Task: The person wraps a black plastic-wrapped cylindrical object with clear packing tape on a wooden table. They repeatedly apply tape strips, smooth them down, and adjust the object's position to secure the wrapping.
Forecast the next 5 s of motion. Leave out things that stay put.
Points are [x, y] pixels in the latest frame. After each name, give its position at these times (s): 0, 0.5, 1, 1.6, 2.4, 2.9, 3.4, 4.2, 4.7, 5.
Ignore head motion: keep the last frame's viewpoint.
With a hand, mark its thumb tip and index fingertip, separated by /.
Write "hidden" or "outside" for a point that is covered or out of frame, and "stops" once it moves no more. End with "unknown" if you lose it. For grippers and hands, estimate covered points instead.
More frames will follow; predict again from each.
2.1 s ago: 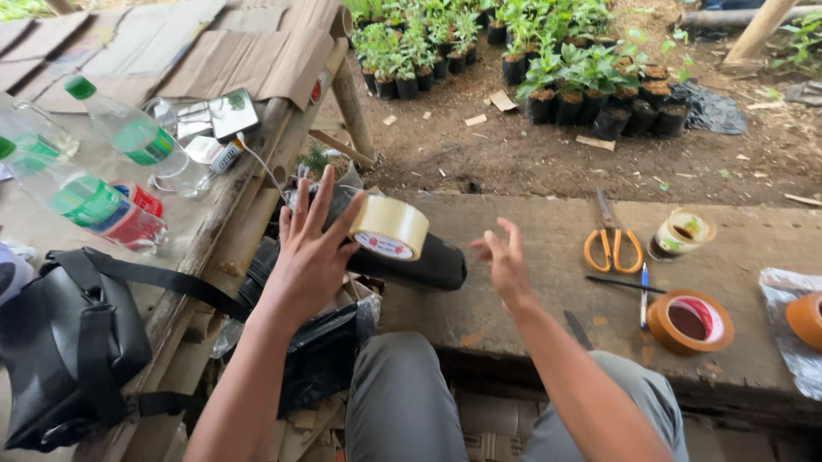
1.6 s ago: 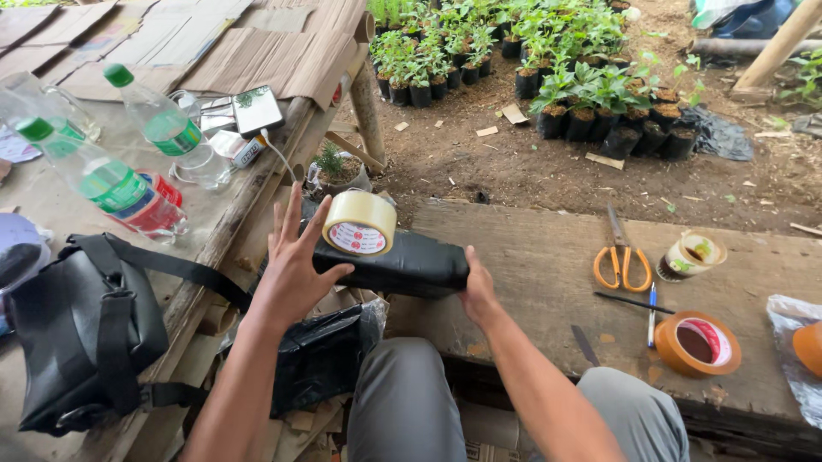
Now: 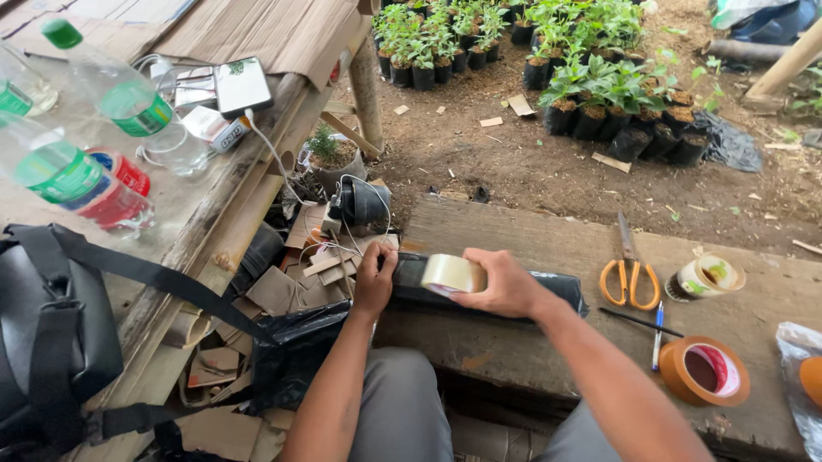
clear packing tape roll: [453, 275] [601, 289] [618, 295] [603, 302] [623, 305] [666, 265] [561, 232] [564, 243] [658, 276] [653, 282]
long black plastic-wrapped package: [485, 287] [481, 283] [485, 284] [487, 282] [488, 283] [616, 346] [581, 318] [593, 341] [566, 341] [555, 341]
left hand: [393, 250]/[389, 259] [396, 249]/[393, 257] [399, 250]/[395, 258] [411, 251]/[400, 233] [585, 327]/[600, 264] [642, 329]/[614, 201] [627, 352]/[477, 213] [612, 292]/[474, 216] [598, 293]/[560, 205] [575, 291]/[582, 221]
right hand: [454, 296]/[466, 274] [602, 284]/[603, 288] [611, 286]/[618, 301] [603, 289]/[612, 302] [624, 285]/[618, 293] [692, 244]/[644, 245] [603, 194]/[560, 186] [546, 189]/[530, 226] [650, 233]/[628, 264] [679, 250]/[669, 277]

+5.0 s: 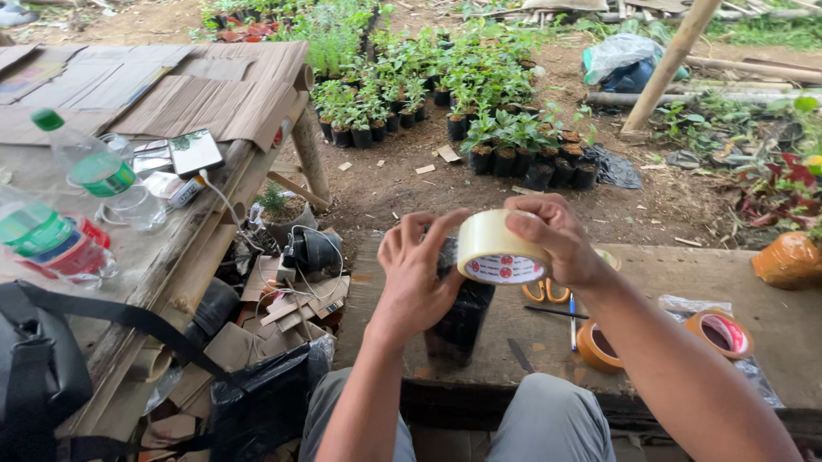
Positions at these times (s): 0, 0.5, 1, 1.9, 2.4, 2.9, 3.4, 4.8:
clear packing tape roll: [503, 248] [517, 260] [529, 266] [520, 295] [404, 283] [335, 293] [340, 304] [515, 313]
long black plastic-wrapped package: [460, 312] [458, 308] [463, 308] [462, 292] [392, 319] [409, 314] [417, 326] [408, 326]
left hand: [469, 271]/[464, 219] [466, 280]/[475, 246] [470, 296]/[479, 258] [495, 326]/[475, 242] [367, 309]/[373, 254] [334, 319]/[305, 280] [335, 327]/[310, 289] [325, 293]/[325, 296]
right hand: [509, 221]/[516, 244] [521, 232]/[526, 258] [529, 245]/[544, 268] [520, 270]/[523, 291] [474, 286]/[473, 287] [483, 291]/[501, 272] [426, 306]/[461, 263] [507, 306]/[524, 316]

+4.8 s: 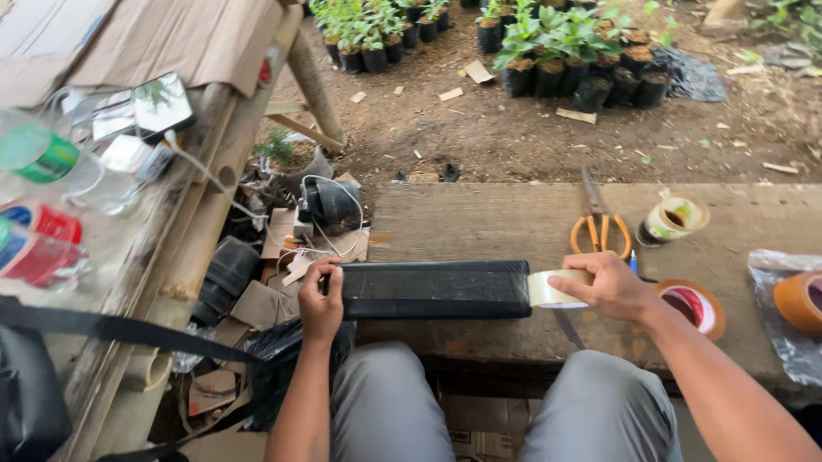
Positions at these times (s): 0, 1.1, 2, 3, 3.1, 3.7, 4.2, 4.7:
clear packing tape roll: [563, 287] [555, 283] [571, 265] [574, 263] [575, 263] [572, 264] [534, 176] [535, 276]
small dark knife blade: [569, 329] [569, 329] [569, 329] [548, 288] [539, 281] [553, 314] hidden hidden
left hand: [337, 269]/[337, 272] [550, 324]/[489, 257] [540, 271]/[565, 260] [555, 273]/[563, 263] [554, 274]/[563, 263] [545, 273]/[556, 261] [530, 204]/[529, 184] [497, 273]/[521, 256]
right hand: [553, 281]/[572, 289] [545, 269]/[556, 284] [592, 302]/[617, 287] [550, 295]/[552, 283] [544, 293]/[546, 289] [563, 304]/[566, 302] [508, 285]/[532, 270] [543, 304]/[565, 258]

